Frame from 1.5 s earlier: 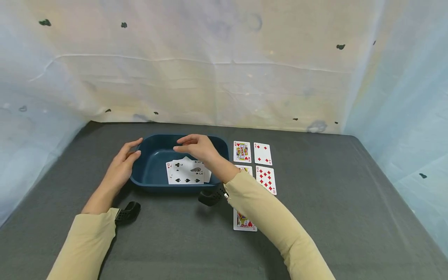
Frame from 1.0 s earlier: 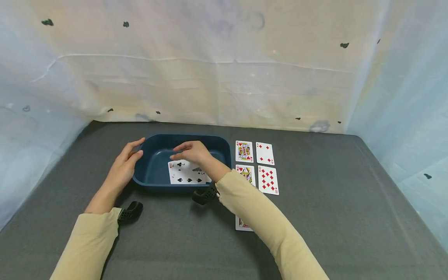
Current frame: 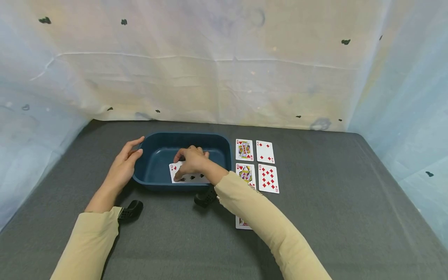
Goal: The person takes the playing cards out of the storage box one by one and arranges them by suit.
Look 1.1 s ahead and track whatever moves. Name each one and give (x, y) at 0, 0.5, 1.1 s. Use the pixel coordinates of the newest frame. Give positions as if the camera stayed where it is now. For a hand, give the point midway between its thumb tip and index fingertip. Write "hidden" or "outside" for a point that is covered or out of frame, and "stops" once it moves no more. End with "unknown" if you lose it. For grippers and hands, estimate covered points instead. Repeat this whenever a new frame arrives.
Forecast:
nine of diamonds card: (174, 170) (174, 169) (171, 146)
right hand: (170, 170) (169, 154) (172, 136)

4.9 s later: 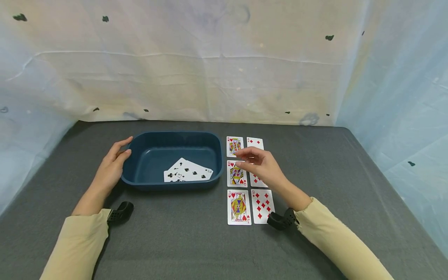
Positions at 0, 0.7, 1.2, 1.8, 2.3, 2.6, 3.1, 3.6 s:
three of spades card: (196, 173) (196, 173) (196, 173) (193, 174) (195, 170) (194, 162) (198, 147) (211, 144)
right hand: (234, 160) (183, 150) (173, 158) (180, 170) (182, 163) (186, 150) (199, 134) (212, 129)

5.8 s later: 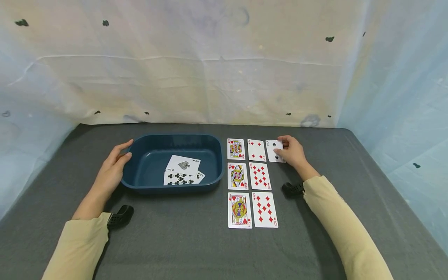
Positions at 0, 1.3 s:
right hand: (276, 144) (237, 133)

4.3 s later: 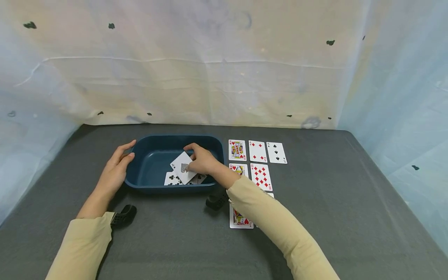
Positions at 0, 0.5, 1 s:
ace of spades card: (184, 167) (181, 155) (186, 148)
right hand: (181, 158) (179, 146) (187, 139)

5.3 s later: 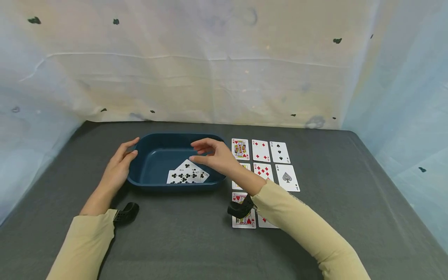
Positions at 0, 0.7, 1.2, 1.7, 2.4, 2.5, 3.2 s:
eight of clubs card: (185, 177) (185, 177) (183, 177) (185, 174) (188, 152) (191, 148) (228, 136)
right hand: (187, 152) (171, 167) (178, 174) (179, 170) (187, 142) (191, 139) (230, 127)

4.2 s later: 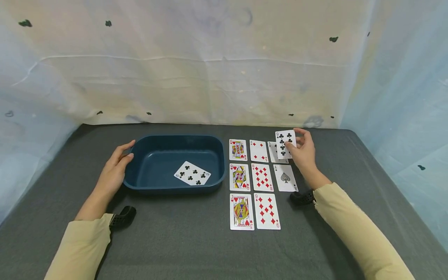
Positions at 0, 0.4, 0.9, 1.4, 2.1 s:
eight of clubs card: (286, 144) (296, 148) (296, 152) stops
right hand: (289, 136) (299, 141) (299, 147) (297, 143) (257, 132)

